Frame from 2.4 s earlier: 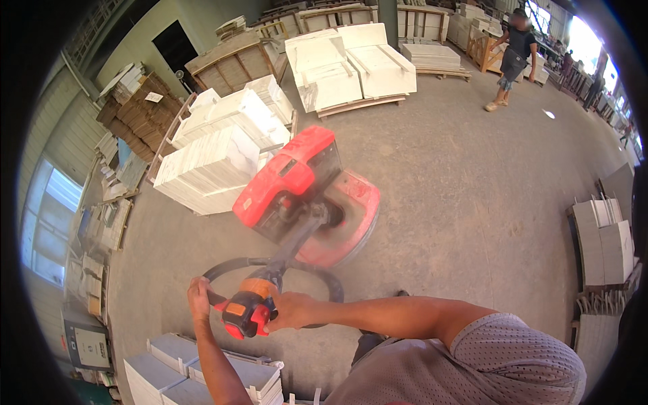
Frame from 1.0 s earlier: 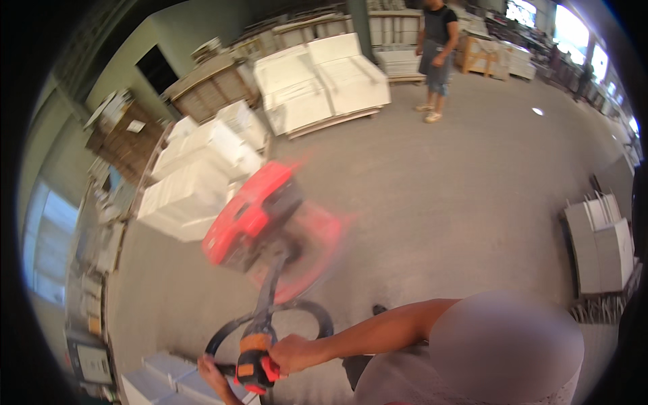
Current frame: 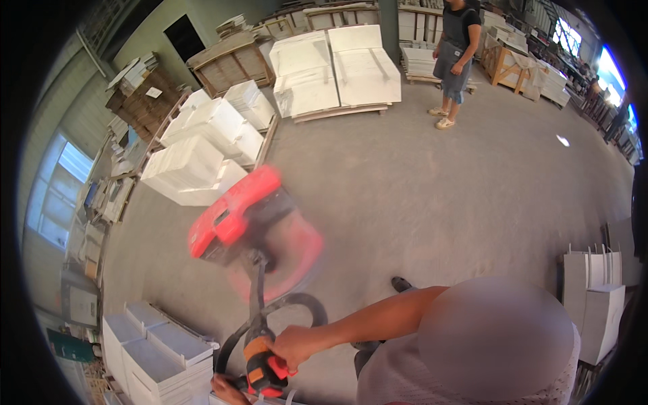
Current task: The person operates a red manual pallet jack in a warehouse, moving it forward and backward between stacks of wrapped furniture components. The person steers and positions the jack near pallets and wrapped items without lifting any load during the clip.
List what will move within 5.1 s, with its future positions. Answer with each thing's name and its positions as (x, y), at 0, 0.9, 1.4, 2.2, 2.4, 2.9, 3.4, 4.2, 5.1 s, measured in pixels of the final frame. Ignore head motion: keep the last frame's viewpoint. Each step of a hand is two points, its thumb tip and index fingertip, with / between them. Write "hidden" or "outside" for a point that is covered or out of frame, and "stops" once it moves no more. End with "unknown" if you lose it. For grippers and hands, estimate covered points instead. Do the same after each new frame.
red pallet jack: (246, 231) (333, 217) (336, 196) (377, 163) (397, 155) (415, 144) (433, 134) (474, 109) (504, 91)
left hand: (210, 376)/(223, 380) (339, 376)/(347, 375) (432, 383)/(430, 382) (517, 298)/(513, 316) (533, 272)/(528, 290) (559, 230)/(555, 238) (567, 208)/(563, 214) (567, 172)/(563, 179) (568, 132)/(565, 138)
right hand: (296, 371)/(276, 343) (445, 333)/(412, 342) (484, 254)/(455, 271) (513, 192)/(493, 205) (520, 183)/(501, 200) (529, 160)/(516, 172) (530, 139)/(518, 157) (529, 119)/(522, 120) (534, 98)/(528, 100)

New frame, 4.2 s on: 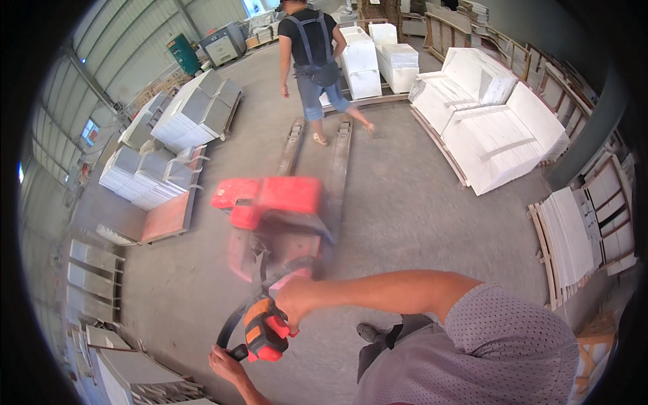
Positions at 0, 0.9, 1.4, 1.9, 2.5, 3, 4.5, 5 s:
red pallet jack: (275, 215) (352, 287) (417, 335) (482, 376) outside outside hidden outside
left hand: (212, 346)/(229, 355) outside outside outside unknown
right hand: (299, 330)/(300, 315) (409, 391)/(402, 374) outside outside unknown

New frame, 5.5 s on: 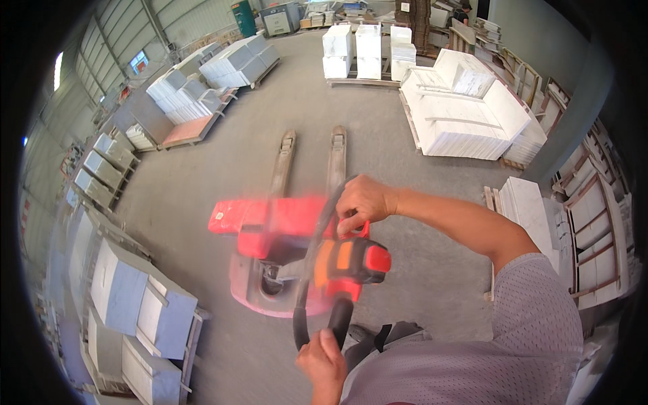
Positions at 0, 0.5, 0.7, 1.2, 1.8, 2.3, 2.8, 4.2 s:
red pallet jack: (281, 229) (214, 207) (208, 191) (204, 181) (189, 165) (195, 148) (195, 135) (199, 105)
left hand: (326, 332)/(330, 340) (179, 328)/(190, 331) (157, 311)/(161, 311) (127, 260)/(125, 263) (118, 229)/(118, 231) (115, 181)/(117, 182) (126, 159)/(129, 158) (175, 103)/(180, 102)
right hand: (340, 233)/(354, 219) (214, 253)/(247, 246) (177, 245)/(212, 251) (136, 257)/(135, 264) (118, 208)/(121, 216) (113, 194)/(116, 204) (120, 176)/(123, 187) (155, 119)/(154, 130)

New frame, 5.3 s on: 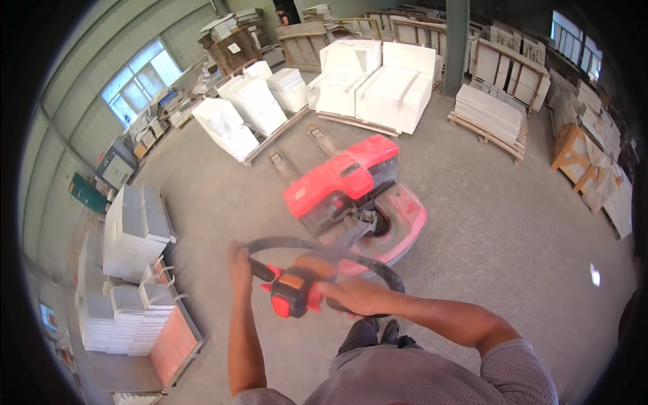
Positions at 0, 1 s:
red pallet jack: (346, 187) (382, 110)
left hand: (242, 249)/(240, 240) (378, 173)/(374, 189)
right hand: (320, 287)/(342, 310) (449, 156)/(457, 163)

